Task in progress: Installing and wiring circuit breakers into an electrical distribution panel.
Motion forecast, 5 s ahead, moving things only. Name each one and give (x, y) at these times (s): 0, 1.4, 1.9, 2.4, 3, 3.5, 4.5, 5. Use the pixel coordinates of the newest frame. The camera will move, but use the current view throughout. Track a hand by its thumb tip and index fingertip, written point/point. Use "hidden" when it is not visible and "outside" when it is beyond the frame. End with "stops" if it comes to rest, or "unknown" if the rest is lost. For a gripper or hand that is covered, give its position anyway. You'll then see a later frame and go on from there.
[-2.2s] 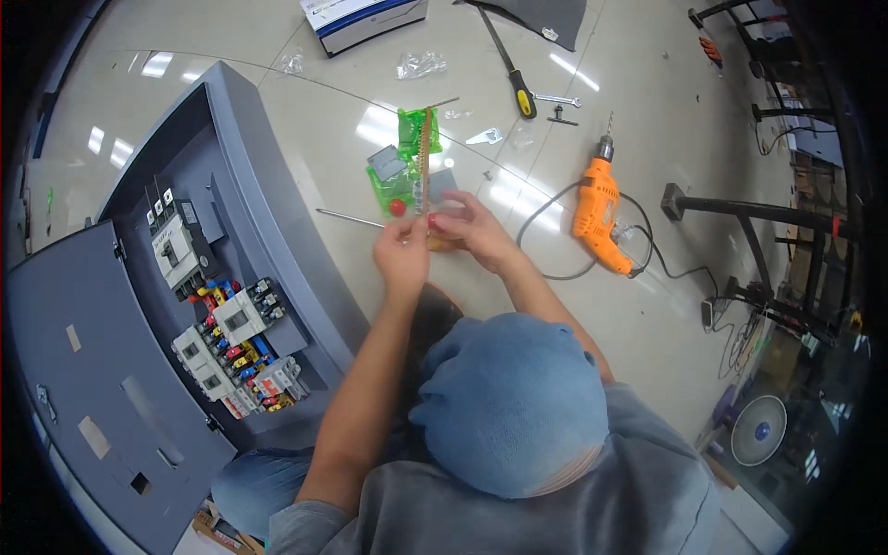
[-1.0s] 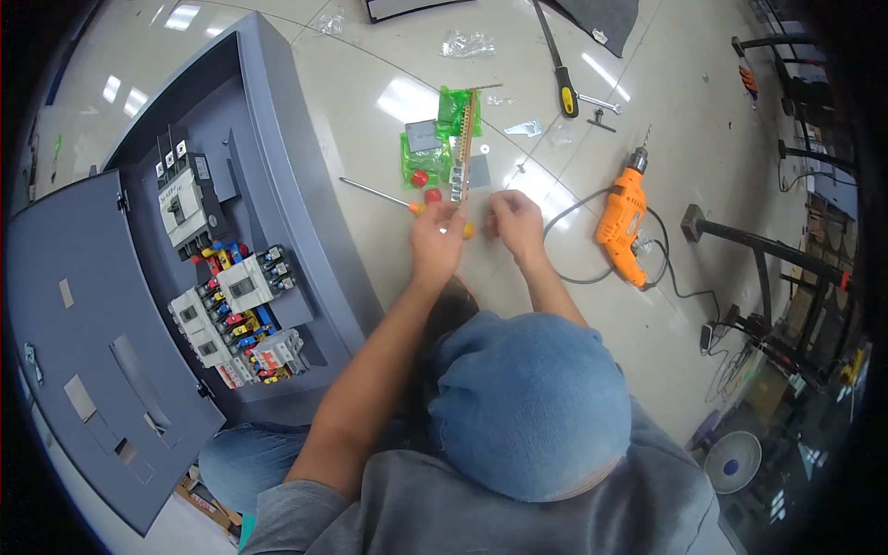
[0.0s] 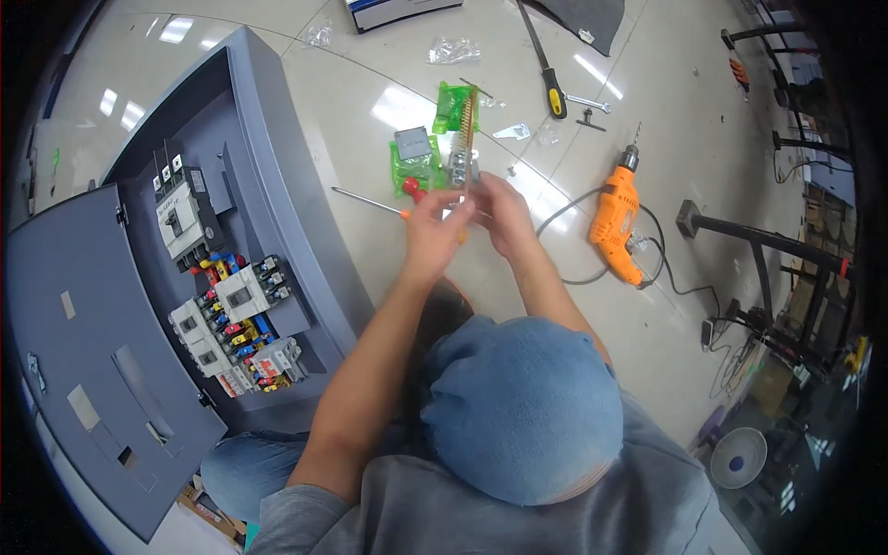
copper busbar with terminal lugs: (468, 146) (218, 165) (263, 165) (259, 174) (257, 170) (268, 162) (265, 159) (259, 163)
left hand: (466, 206)/(460, 196) (219, 150)/(225, 150) (261, 166)/(260, 172) (270, 196)/(260, 192) (283, 230)/(280, 226) (285, 220)/(280, 216) (283, 214)/(290, 213) (280, 220)/(284, 219)
right hand: (483, 175)/(471, 178) (294, 133)/(290, 96) (376, 156)/(374, 137) (376, 171)/(376, 151) (234, 125)/(221, 108) (256, 121)/(260, 103) (257, 117)/(262, 98) (251, 107)/(254, 102)

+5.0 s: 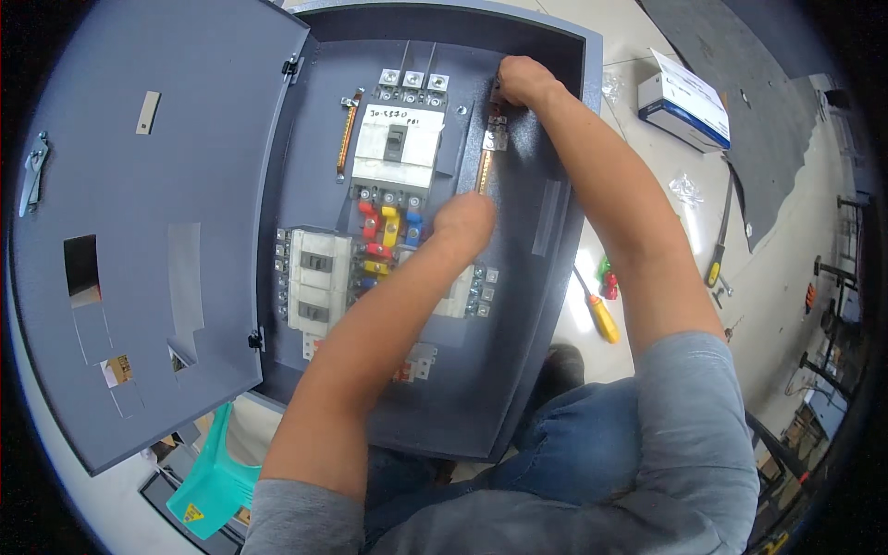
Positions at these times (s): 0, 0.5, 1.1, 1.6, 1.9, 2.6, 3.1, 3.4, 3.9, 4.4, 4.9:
left hand: (476, 219)/(475, 219) (476, 219)/(475, 218) (477, 219)/(476, 219) (442, 223)/(427, 209) (258, 157)/(255, 137) unknown
right hand: (508, 89)/(511, 86) (501, 94)/(509, 85) (495, 98)/(509, 88) (498, 59)/(518, 31) (569, 101)/(614, 65) (594, 144)/(605, 138) (573, 158)/(588, 171) (696, 284)/(705, 279) (645, 330)/(647, 328) (686, 390)/(697, 380) unknown

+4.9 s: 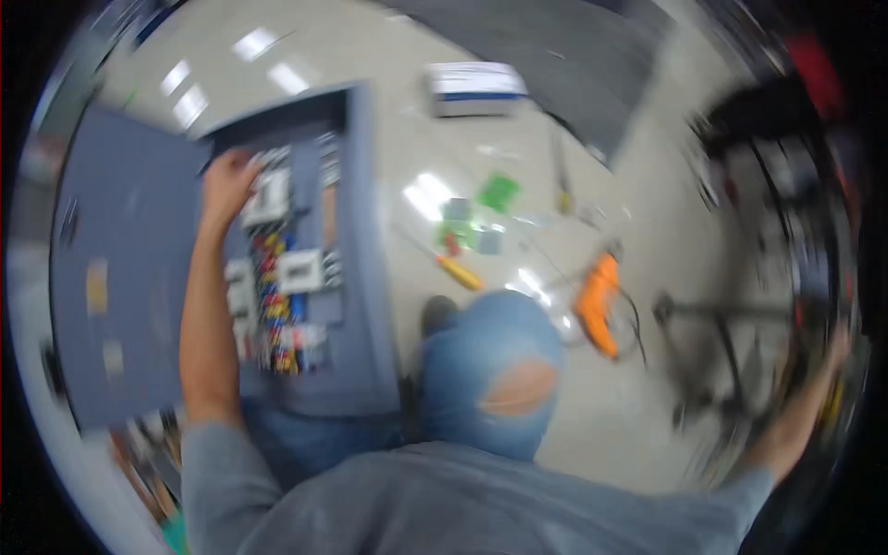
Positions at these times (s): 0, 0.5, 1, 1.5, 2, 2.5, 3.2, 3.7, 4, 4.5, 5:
white marker pen with red cap: hidden hidden hidden hidden outside (318, 136) (323, 128) (307, 141) stops
left hand: (251, 167)/(243, 161) (210, 180)/(196, 183) (228, 132)/(230, 125) (53, 270)/(77, 262) (213, 196)/(221, 181) (313, 230)/(313, 201) (317, 231)/(315, 197) (317, 238)/(316, 204) (320, 238)/(317, 201) (321, 243)/(315, 203) (312, 239)/(315, 201)
right hand: (829, 308)/(834, 309) (831, 248)/(833, 245) (779, 168)/(778, 144) unknown

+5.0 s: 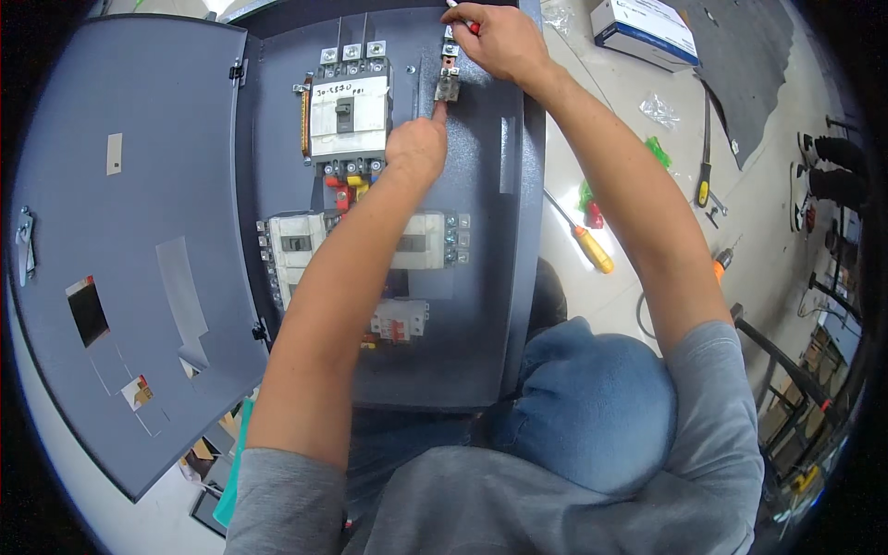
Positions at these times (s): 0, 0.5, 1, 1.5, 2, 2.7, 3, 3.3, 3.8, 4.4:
white marker pen with red cap: (465, 19) (466, 24) (470, 29) (473, 26) (473, 29) (472, 25) (469, 23) (472, 14) (449, 34) (449, 35)
left hand: (426, 154)/(438, 101) (425, 142)/(438, 103) (426, 140)/(439, 103) (429, 145)/(437, 103) (431, 136)/(437, 108) (430, 140)/(440, 101) (429, 138)/(437, 103) (435, 137)/(441, 104) (435, 151)/(437, 109) (435, 140)/(440, 109)
right hand: (457, 27)/(450, 17) (456, 29)/(448, 16) (453, 26)/(454, 19) (458, 23)/(456, 17) (460, 23)/(457, 17) (459, 24)/(455, 17) (454, 23)/(452, 19) (461, 30)/(459, 3) (446, 42)/(449, 38) (446, 44)/(449, 42)

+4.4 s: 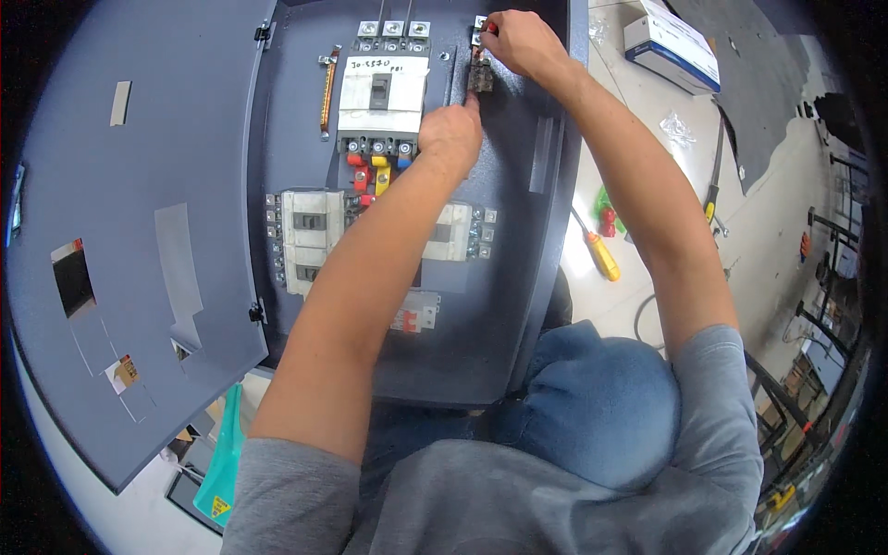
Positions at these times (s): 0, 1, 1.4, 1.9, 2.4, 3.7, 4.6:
copper busbar with terminal lugs: (476, 92) (474, 89) (477, 91) (478, 91) (477, 91) (497, 79) (653, 127)
white marker pen with red cap: (490, 28) (502, 55) (480, 176) (479, 169) (477, 170) (538, 11) (625, 121)
left hand: (460, 131)/(468, 100) (459, 126)/(465, 99) (461, 130)/(468, 93) (463, 128)/(470, 93) (465, 125)/(470, 95) (499, 76)/(488, 97) (570, 176)/(531, 132)
right hand: (486, 36)/(488, 34) (508, 61)/(510, 54) (501, 193)/(494, 186) (503, 185)/(496, 186) (499, 188)/(491, 185) (560, 53)/(541, 65) (640, 139)/(643, 137)

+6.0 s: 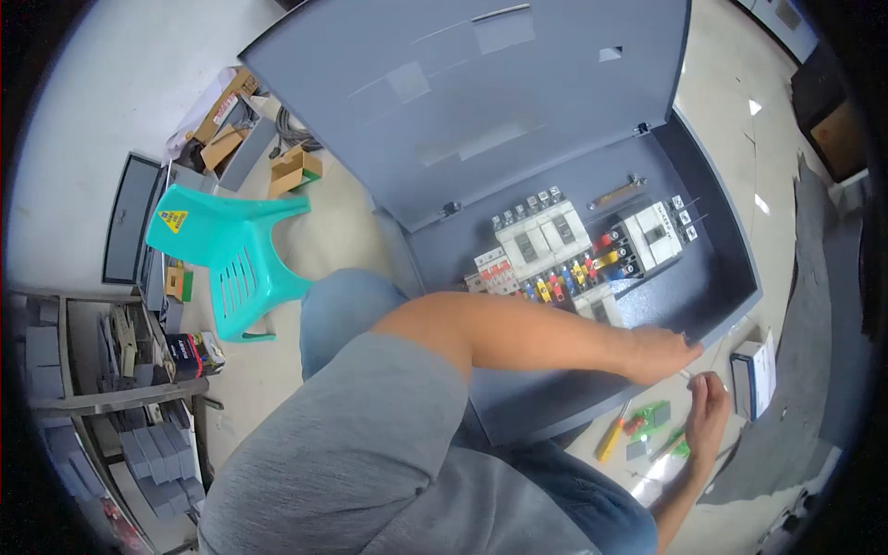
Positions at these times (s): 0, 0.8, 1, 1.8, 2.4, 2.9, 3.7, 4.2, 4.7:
long brown cardboard tube: hidden hidden hidden hidden (386, 164) (388, 171) (391, 180) (406, 154) (419, 149)
left hand: (660, 376)/(687, 353) (611, 361)/(637, 348) (564, 329)/(592, 308) (388, 256)/(388, 237) (385, 211)/(374, 207) (389, 189)/(384, 178) (387, 190)/(387, 191) (394, 192)/(395, 193) (414, 216)/(416, 213)
right hand: (698, 381)/(695, 390) (605, 515)/(602, 517) (652, 448)/(654, 451) (698, 344)/(712, 328) (474, 380)/(484, 372) (440, 354)/(465, 364) (459, 376)/(484, 380) (471, 378)/(494, 373) (456, 368)/(487, 375)

